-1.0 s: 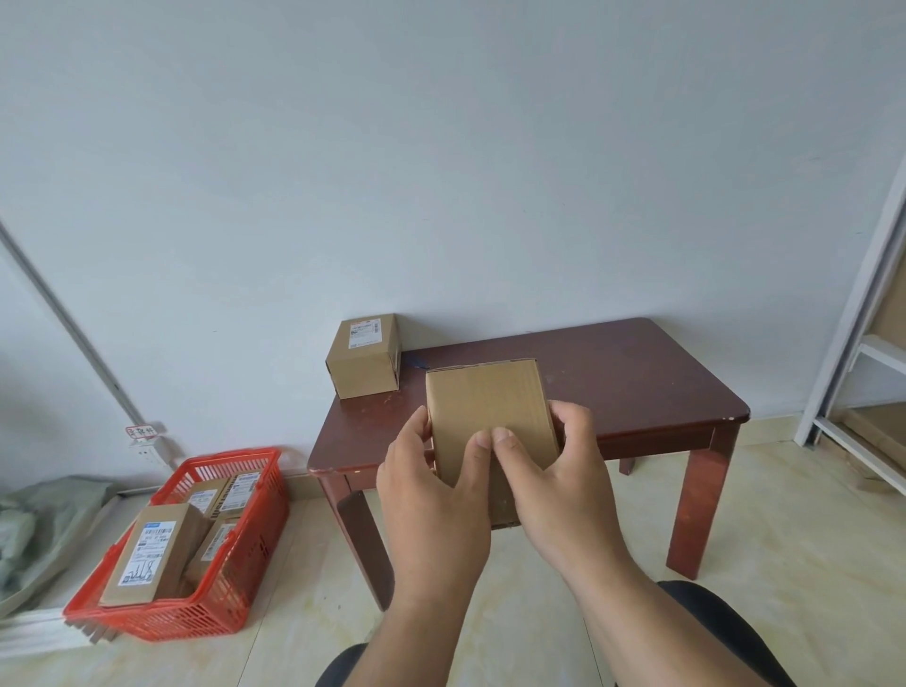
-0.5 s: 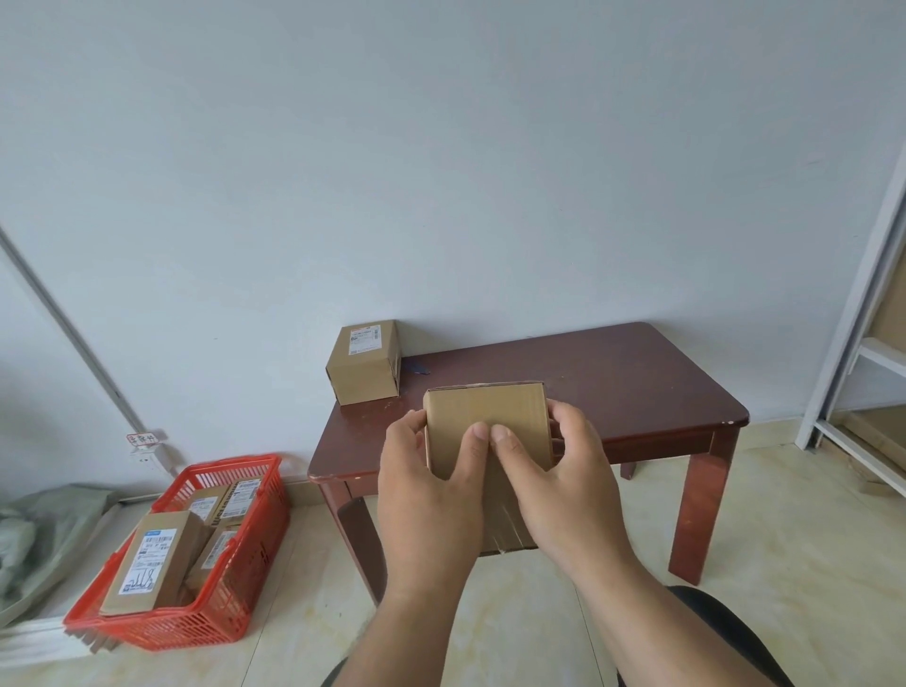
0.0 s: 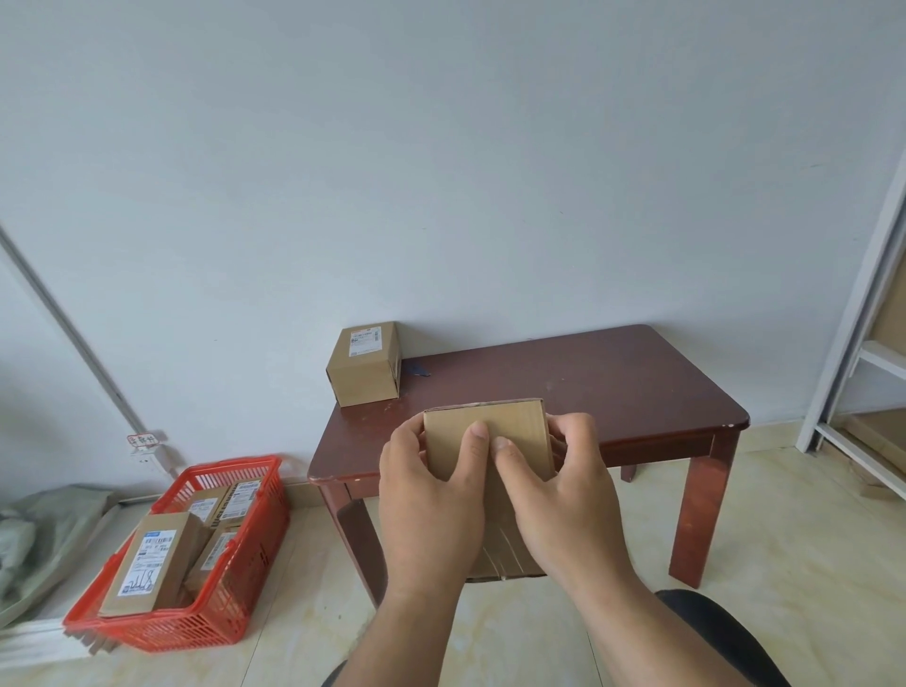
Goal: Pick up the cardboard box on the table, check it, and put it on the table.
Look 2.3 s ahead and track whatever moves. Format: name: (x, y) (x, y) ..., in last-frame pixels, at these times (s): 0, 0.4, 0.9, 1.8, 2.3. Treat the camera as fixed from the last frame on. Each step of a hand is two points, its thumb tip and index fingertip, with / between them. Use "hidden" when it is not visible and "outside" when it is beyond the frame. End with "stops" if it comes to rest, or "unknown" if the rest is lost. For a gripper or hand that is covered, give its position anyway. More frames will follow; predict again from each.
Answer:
brown cardboard box with shipping label: (490, 482) (487, 501) (485, 470) (465, 385) (446, 344)
left hand: (477, 420)/(442, 409) (467, 422)/(437, 427) (480, 443)/(439, 433) (417, 397)/(435, 415) (410, 349)/(426, 362)
right hand: (499, 437)/(531, 430) (498, 438)/(527, 424) (499, 434)/(526, 418) (429, 421)/(450, 371) (469, 349)/(489, 335)

